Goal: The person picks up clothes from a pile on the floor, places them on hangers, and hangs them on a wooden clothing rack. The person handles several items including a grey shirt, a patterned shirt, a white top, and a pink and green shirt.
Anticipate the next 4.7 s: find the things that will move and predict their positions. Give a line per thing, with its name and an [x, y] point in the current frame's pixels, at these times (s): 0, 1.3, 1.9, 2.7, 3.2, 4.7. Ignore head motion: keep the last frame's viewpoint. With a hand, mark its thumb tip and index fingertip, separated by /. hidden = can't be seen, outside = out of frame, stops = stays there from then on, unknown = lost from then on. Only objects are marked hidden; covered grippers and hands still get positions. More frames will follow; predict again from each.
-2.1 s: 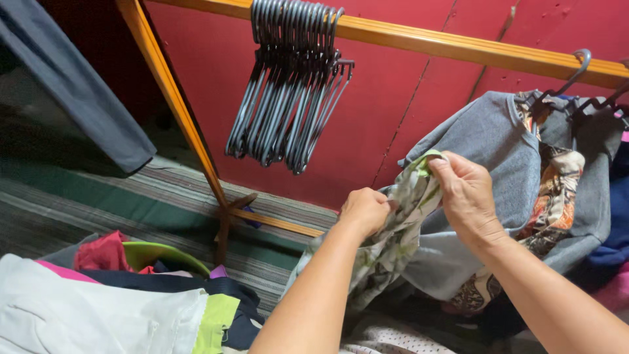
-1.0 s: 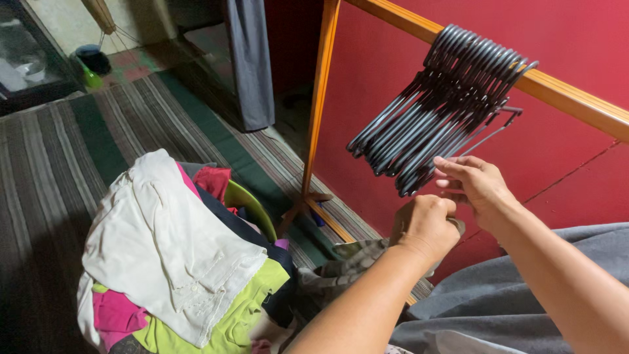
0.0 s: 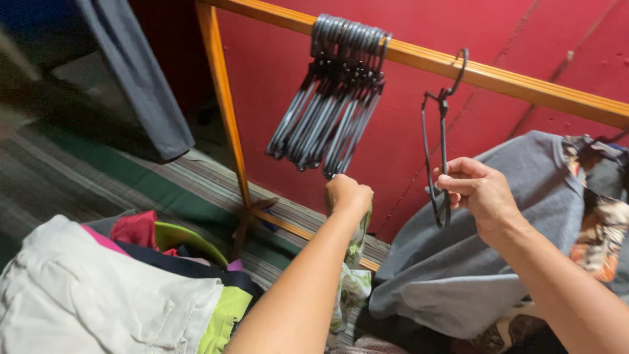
green and grey patterned shirt: [354, 270] [378, 284] [380, 229] [386, 249] [372, 247] [394, 232]
black plastic hanger: [436, 152] [452, 243] [451, 233] [426, 188] [416, 181] [477, 182]
left hand: [366, 189]/[357, 190] [417, 197]/[416, 197] [438, 202]/[443, 180] [344, 202]/[347, 196] [329, 223]/[329, 205] [346, 195]/[345, 195]
right hand: [440, 179]/[439, 175] [495, 278]/[474, 280] [422, 273]/[423, 260] [393, 193]/[400, 192] [391, 183]/[396, 182] [447, 166]/[443, 169]

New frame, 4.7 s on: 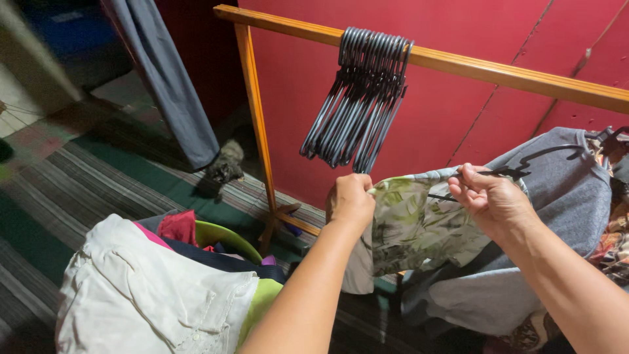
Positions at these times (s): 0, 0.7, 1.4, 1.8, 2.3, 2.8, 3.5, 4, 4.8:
green and grey patterned shirt: [418, 226] [418, 238] [421, 220] [429, 226] [434, 224] [437, 220] [509, 145] [490, 171] [460, 146]
black plastic hanger: [496, 179] [469, 176] [464, 165] [437, 178] [461, 170] [478, 151] outside hidden hidden
left hand: [371, 192]/[370, 193] [404, 186]/[407, 178] [401, 157]/[401, 150] [415, 153]/[407, 148] [404, 175]/[405, 173] [422, 151]/[419, 151] [497, 48]/[490, 19] [458, 164]/[454, 156] [445, 179]/[441, 174]
right hand: [467, 165]/[463, 168] [453, 162]/[442, 168] [487, 187]/[479, 176] [487, 191]/[470, 175] [497, 182]/[489, 167] [498, 174]/[496, 159] outside [628, 101]/outside [461, 166]/[468, 156]

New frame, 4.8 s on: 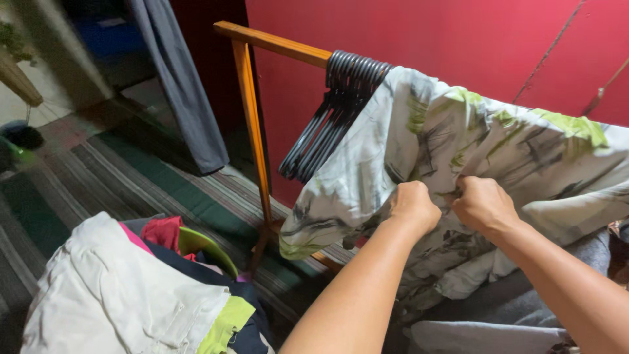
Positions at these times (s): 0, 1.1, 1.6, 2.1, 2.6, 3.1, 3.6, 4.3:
green and grey patterned shirt: [447, 177] [445, 179] [451, 181] [468, 191] [476, 195] [492, 197] [474, 216] [451, 252]
black plastic hanger: hidden hidden hidden [534, 108] [531, 117] [552, 72] [538, 113] [496, 164]
left hand: [428, 210]/[424, 204] [454, 197]/[450, 196] [455, 202]/[453, 196] [454, 209]/[456, 202] [436, 218]/[449, 214] [416, 176]/[422, 168] [415, 139]/[417, 108] [395, 143]/[391, 144]
right hand: [447, 199]/[456, 189] [458, 191]/[461, 182] [494, 152]/[495, 154] [542, 117]/[559, 109] [581, 118]/[600, 138] outside [600, 160]/[590, 148] [561, 196]/[546, 198]

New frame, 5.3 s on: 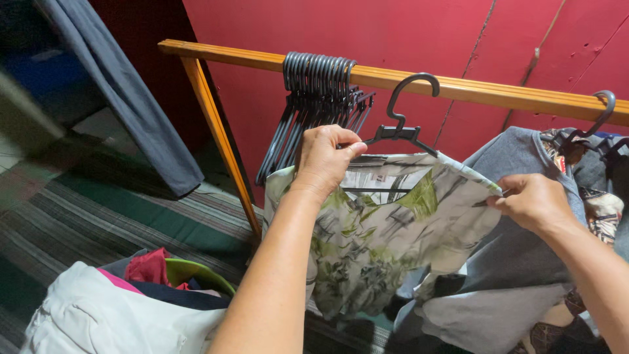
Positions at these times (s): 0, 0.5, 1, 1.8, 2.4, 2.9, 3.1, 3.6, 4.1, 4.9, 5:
green and grey patterned shirt: [388, 231] [421, 251] [479, 255] [482, 243] [498, 239] [452, 267] stops
black plastic hanger: [395, 149] [479, 142] [538, 142] [530, 135] [575, 146] hidden hidden hidden hidden hidden hidden
white lace-trimmed top: [108, 320] [108, 320] [108, 320] [108, 320] [108, 320] [108, 320] [108, 320] [108, 320] outside [2, 333] outside
left hand: [364, 146]/[358, 143] [445, 165]/[449, 171] [527, 209]/[522, 198] [506, 215]/[498, 217] [450, 190]/[450, 189] [398, 216]/[402, 218] [346, 247]/[348, 249] [232, 337]/[232, 341] [179, 353]/[174, 353] [186, 292]/[186, 292] [224, 285]/[214, 290]
right hand: [491, 203]/[497, 189] [461, 156]/[456, 166] [516, 160]/[525, 179] [519, 140]/[537, 93] [577, 139]/[594, 113] [492, 154]/[499, 134] [421, 202]/[420, 192] [317, 293]/[314, 286] outside/[244, 348] [221, 290]/[224, 307] [235, 273]/[222, 298]

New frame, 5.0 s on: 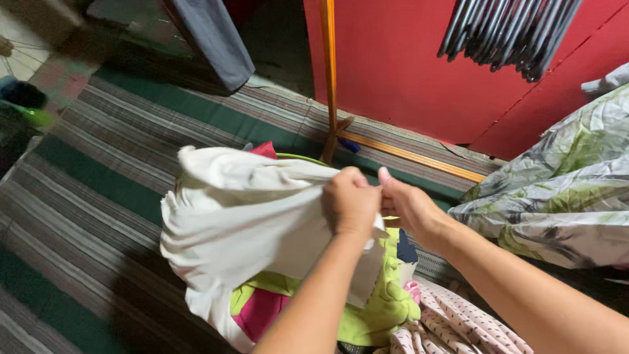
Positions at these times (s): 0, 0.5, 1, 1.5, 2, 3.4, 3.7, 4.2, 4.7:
white lace-trimmed top: [260, 221] [313, 236] [528, 195] outside outside outside outside outside outside
left hand: [375, 187]/[364, 192] [339, 189]/[325, 174] [425, 132]/[434, 131] outside outside [574, 79]/[570, 68] [590, 58]/[582, 64] outside outside
right hand: [387, 175]/[367, 201] [408, 213]/[397, 216] [585, 180]/[512, 160] outside outside outside outside outside outside

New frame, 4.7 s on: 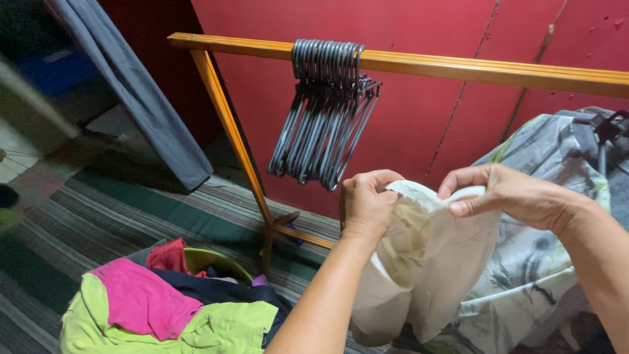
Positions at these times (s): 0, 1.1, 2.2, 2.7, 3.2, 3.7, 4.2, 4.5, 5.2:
white lace-trimmed top: [428, 256] [335, 276] [379, 255] [375, 252] [372, 242] [375, 239] [403, 249] [412, 237] [416, 231]
black plastic hanger: [356, 133] [356, 124] [488, 174] [482, 192] [484, 198] [465, 196] [460, 194] [469, 194] [466, 219]
left hand: [398, 188]/[403, 179] [366, 218]/[350, 212] [397, 196]/[397, 200] [381, 179]/[379, 180] [377, 174]/[368, 173] [386, 177]/[394, 176] [427, 166]/[436, 172] [439, 166]/[449, 171] [456, 189]/[479, 178]
right hand: [448, 208]/[446, 205] [363, 164]/[364, 157] [509, 262]/[493, 235] [553, 242]/[536, 260] [568, 253]/[550, 269] [547, 245]/[536, 264] [521, 233]/[501, 246] [517, 249]/[498, 227] [466, 286]/[467, 255]

